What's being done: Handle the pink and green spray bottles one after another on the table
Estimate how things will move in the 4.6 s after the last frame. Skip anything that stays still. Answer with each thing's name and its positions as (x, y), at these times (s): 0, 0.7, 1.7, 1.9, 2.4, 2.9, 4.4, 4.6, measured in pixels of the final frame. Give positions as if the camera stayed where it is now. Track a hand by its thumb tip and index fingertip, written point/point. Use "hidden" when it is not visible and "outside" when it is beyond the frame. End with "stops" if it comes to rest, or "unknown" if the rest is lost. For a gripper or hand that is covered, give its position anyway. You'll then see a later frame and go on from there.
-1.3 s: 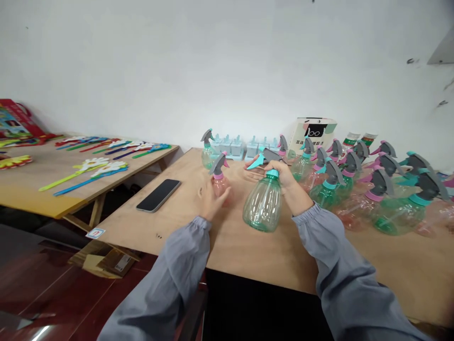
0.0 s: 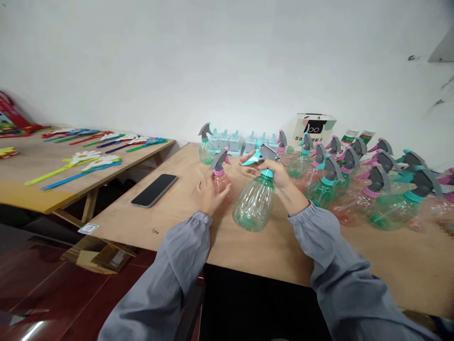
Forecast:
green spray bottle: (255, 199) (255, 196) (284, 175) stops
pink spray bottle: (221, 181) (221, 181) (222, 182) (228, 186) (253, 197) (253, 202) (247, 214) (244, 215)
green spray bottle: (206, 150) (206, 150) (206, 150) (206, 150) (206, 150) hidden (211, 185) (211, 185)
left hand: (228, 185)/(218, 172) (228, 185)/(217, 172) (227, 184)/(217, 172) (229, 186)/(222, 177) (214, 161)/(210, 164) unknown
right hand: (259, 166)/(252, 156) (258, 165)/(255, 163) (281, 161)/(303, 148) (248, 172)/(260, 152) (245, 175)/(241, 167) (250, 174)/(241, 164) (249, 180)/(245, 178) (248, 182)/(243, 178)

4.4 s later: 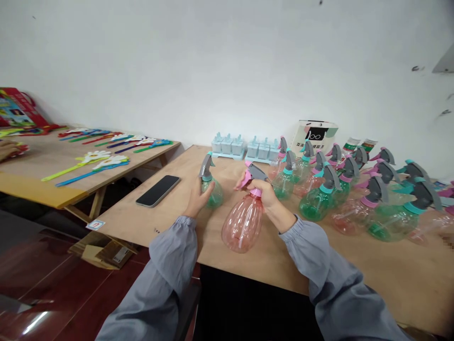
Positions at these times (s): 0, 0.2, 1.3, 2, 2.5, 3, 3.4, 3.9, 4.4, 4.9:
pink spray bottle: (243, 219) (240, 219) (262, 216) (287, 209) stops
green spray bottle: (211, 189) (211, 190) (212, 191) (209, 190) (239, 194) (241, 210) (245, 211) (246, 212) (229, 201) (210, 188)
left hand: (213, 181)/(209, 174) (213, 181)/(209, 174) (214, 181)/(211, 175) (221, 173)/(216, 161) (227, 170)/(228, 158) (231, 181)/(233, 176) (236, 183)/(237, 179) (240, 183)/(241, 179) (232, 179)/(237, 172) (216, 173)/(206, 166)
right hand: (247, 186)/(244, 183) (246, 188)/(241, 183) (256, 188)/(254, 185) (279, 202)/(286, 193) (275, 205)/(284, 195) stops

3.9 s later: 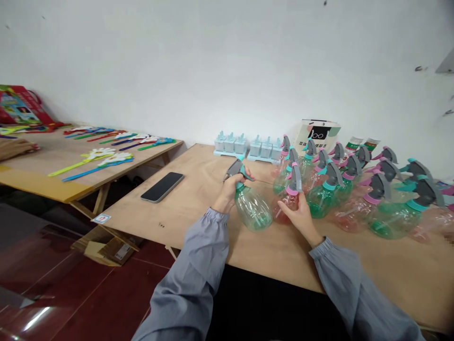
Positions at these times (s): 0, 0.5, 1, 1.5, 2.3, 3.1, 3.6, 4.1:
green spray bottle: (283, 178) (283, 178) (283, 178) (283, 178) (283, 178) (292, 178) (281, 184) (280, 193)
pink spray bottle: (287, 204) (287, 204) (288, 204) (281, 204) (276, 202) (263, 202) (257, 205) (255, 205)
green spray bottle: (252, 205) (234, 194) (214, 184) (210, 166) (212, 149) stops
left hand: (245, 179)/(246, 174) (236, 175)/(241, 167) (219, 170)/(209, 163) (215, 166)/(204, 162) (220, 152)/(209, 146) (251, 177)/(254, 168) (244, 182)/(247, 175) (243, 183)/(245, 179)
right hand: (278, 201)/(286, 191) (278, 202)/(286, 191) (277, 202)/(285, 191) (276, 205)/(280, 191) (270, 207)/(276, 189) (283, 181)/(298, 169) (274, 185)/(286, 172) (274, 196)/(282, 180)

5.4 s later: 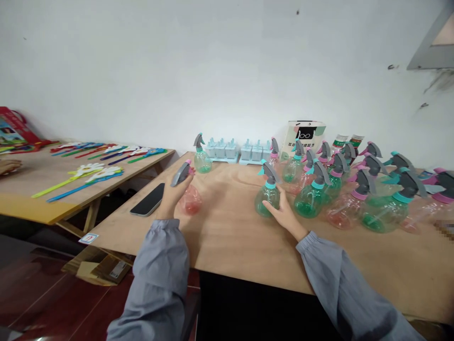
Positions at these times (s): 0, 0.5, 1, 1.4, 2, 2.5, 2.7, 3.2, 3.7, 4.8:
green spray bottle: (267, 197) (264, 200) (264, 199) (264, 199) (249, 205) (247, 218) (257, 223) (258, 224) (258, 223) hidden
pink spray bottle: (273, 159) (273, 159) (273, 159) (273, 159) (277, 165) (272, 172) (279, 192) (280, 197) stops
pink spray bottle: (189, 196) (191, 180) (192, 169) stops
right hand: (264, 201)/(272, 184) (261, 204)/(269, 186) (260, 204)/(268, 187) (253, 211)/(267, 192) (271, 168)/(278, 161) (261, 178)/(277, 168) (268, 199)/(284, 184) (270, 205)/(286, 188) stops

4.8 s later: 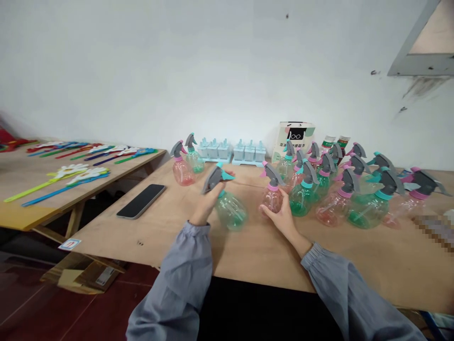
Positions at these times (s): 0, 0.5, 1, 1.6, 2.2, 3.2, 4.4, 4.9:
green spray bottle: hidden (164, 194) (167, 183) stops
pink spray bottle: (272, 197) (272, 197) (270, 198) (263, 203) (254, 219) (255, 211) (215, 195) (213, 194)
dark green spray bottle: (302, 195) (302, 195) (302, 195) (302, 195) (296, 197) (283, 201) stops
right hand: (261, 204)/(276, 188) (262, 204)/(276, 188) (259, 206)/(274, 189) (257, 216)/(266, 195) (292, 194)/(306, 183) (280, 198)/(292, 186) stops

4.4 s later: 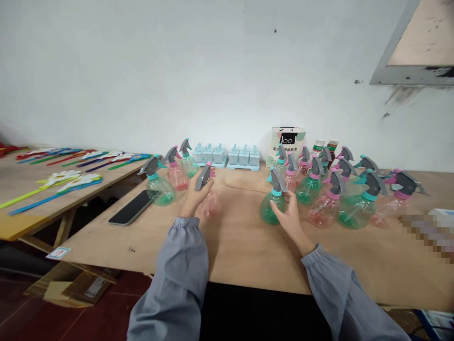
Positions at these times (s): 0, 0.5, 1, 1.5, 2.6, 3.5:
pink spray bottle: (208, 200) (206, 198) (180, 201) (141, 206) stops
dark green spray bottle: (273, 205) (272, 204) (271, 205) (267, 208) (241, 216) (247, 222)
pink spray bottle: (291, 177) (291, 177) (291, 177) (291, 177) (286, 187) (281, 200)
left hand: (213, 180)/(214, 172) (214, 192)/(205, 184) unknown
right hand: (272, 202)/(282, 190) (271, 202)/(281, 190) (270, 202)/(279, 190) (265, 206)/(274, 193) (276, 192)/(289, 180) (273, 206)/(285, 189)

